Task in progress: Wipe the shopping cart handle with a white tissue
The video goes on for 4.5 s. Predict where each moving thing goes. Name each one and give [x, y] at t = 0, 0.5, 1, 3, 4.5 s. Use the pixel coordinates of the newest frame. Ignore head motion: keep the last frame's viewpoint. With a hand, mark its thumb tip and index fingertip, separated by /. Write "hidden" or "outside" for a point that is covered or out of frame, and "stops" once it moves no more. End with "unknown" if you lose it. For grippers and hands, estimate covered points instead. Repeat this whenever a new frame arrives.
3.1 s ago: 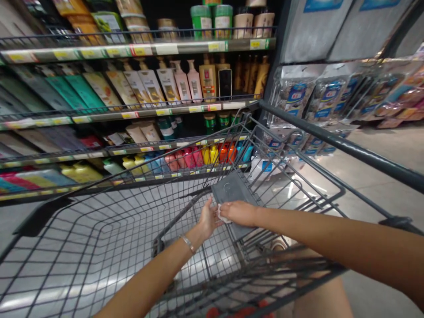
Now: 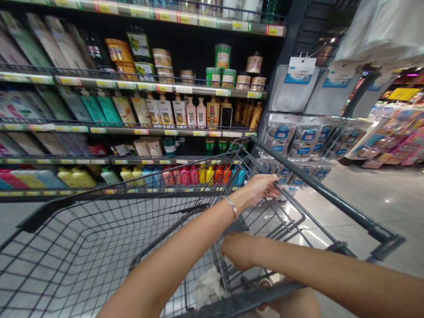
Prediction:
white tissue: [209, 287] hidden hidden [201, 195] [235, 177]
folding wire child seat backrest: [262, 210] [255, 206] [256, 205] [200, 225] [202, 222]
left hand: [277, 178]/[281, 182] [274, 177]/[280, 186] [271, 178]/[274, 183] [192, 197]/[198, 188] [200, 197]/[199, 186]

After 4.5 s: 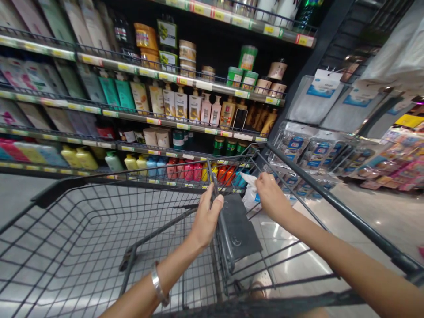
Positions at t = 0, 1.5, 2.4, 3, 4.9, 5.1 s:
white tissue: [250, 180] [258, 161] [244, 174] [247, 167] [235, 212] [234, 181]
left hand: [221, 195]/[216, 184] [223, 197]/[223, 190] [224, 199]/[223, 191] [222, 197]/[221, 189] [220, 193]/[219, 183] [220, 193]/[212, 178]
right hand: [263, 193]/[254, 191] [254, 170]/[249, 167] [240, 187]/[237, 188] [252, 173]/[248, 168] [239, 218]/[231, 208] [235, 186]/[232, 165]

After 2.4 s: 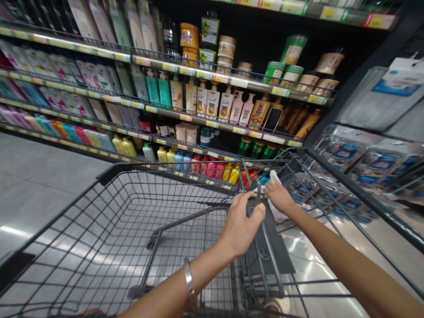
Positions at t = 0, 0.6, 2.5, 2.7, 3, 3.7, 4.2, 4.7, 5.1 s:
white tissue: [274, 178] [279, 172] [268, 221] [275, 188] [252, 186] [258, 201] [274, 252] [259, 267] [260, 268]
gray plastic child seat flap: [270, 243] [276, 242] [280, 245] [278, 245] [277, 242] [285, 242] [277, 241] stops
folding wire child seat backrest: [253, 230] [254, 229] [251, 232] [250, 232] [251, 236] [252, 240] stops
left hand: [261, 206]/[257, 196] [258, 203]/[255, 194] [257, 199]/[251, 186] [256, 199]/[245, 180] [254, 199]/[243, 180] [252, 200]/[251, 185] [256, 199]/[256, 187] stops
right hand: [267, 193]/[264, 193] [286, 179]/[280, 174] [273, 229]/[263, 216] [277, 194]/[273, 170] [247, 199]/[241, 180] [256, 221]/[242, 203] [285, 265]/[264, 247] [270, 310]/[247, 260] [270, 313]/[251, 259]

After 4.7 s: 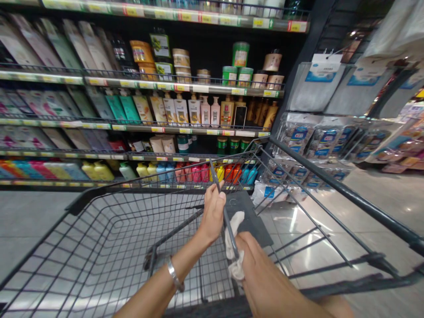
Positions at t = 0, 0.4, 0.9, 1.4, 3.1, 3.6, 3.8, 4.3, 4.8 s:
white tissue: [235, 247] [236, 249] [243, 258] [216, 189] [215, 176] [225, 196] [233, 214] [238, 228] [224, 201]
gray plastic child seat flap: [248, 222] [248, 222] [246, 223] [246, 232] [246, 230] [243, 228] [244, 231] [237, 230] [236, 235]
left hand: [221, 193]/[224, 182] [221, 192]/[224, 182] [222, 192]/[225, 184] [222, 200]/[220, 189] [220, 201]/[218, 186] [220, 203]/[220, 188] [224, 211]/[221, 187] [219, 186]/[221, 187] [204, 185]/[212, 177]
right hand: [245, 278]/[224, 245] [247, 281]/[229, 243] [247, 265]/[235, 258] [221, 197]/[214, 182] [210, 169]/[213, 176] [219, 196]/[219, 195] [226, 216]/[227, 213] [239, 234]/[229, 223] [226, 200]/[220, 195]

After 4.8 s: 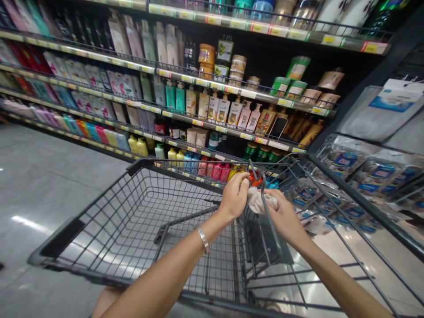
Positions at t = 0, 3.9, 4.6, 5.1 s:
white tissue: [260, 201] [245, 207] [244, 208] [250, 196]
gray plastic child seat flap: [268, 237] [271, 231] [289, 227] [287, 229]
folding wire child seat backrest: [254, 221] [247, 216] [256, 213] [257, 214]
left hand: [246, 181]/[252, 176] [240, 184]/[238, 184] [264, 191]/[251, 183] [263, 192]/[250, 182]
right hand: [263, 200]/[256, 195] [248, 209]/[245, 209] [246, 216]/[240, 212] [252, 201]/[247, 196]

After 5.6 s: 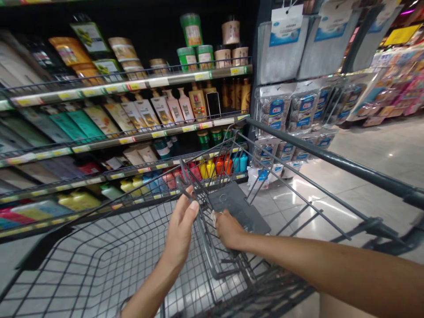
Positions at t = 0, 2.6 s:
white tissue: [214, 216] [248, 267]
gray plastic child seat flap: [238, 215] [230, 227]
right hand: [222, 228]/[214, 223] [234, 266]/[233, 256]

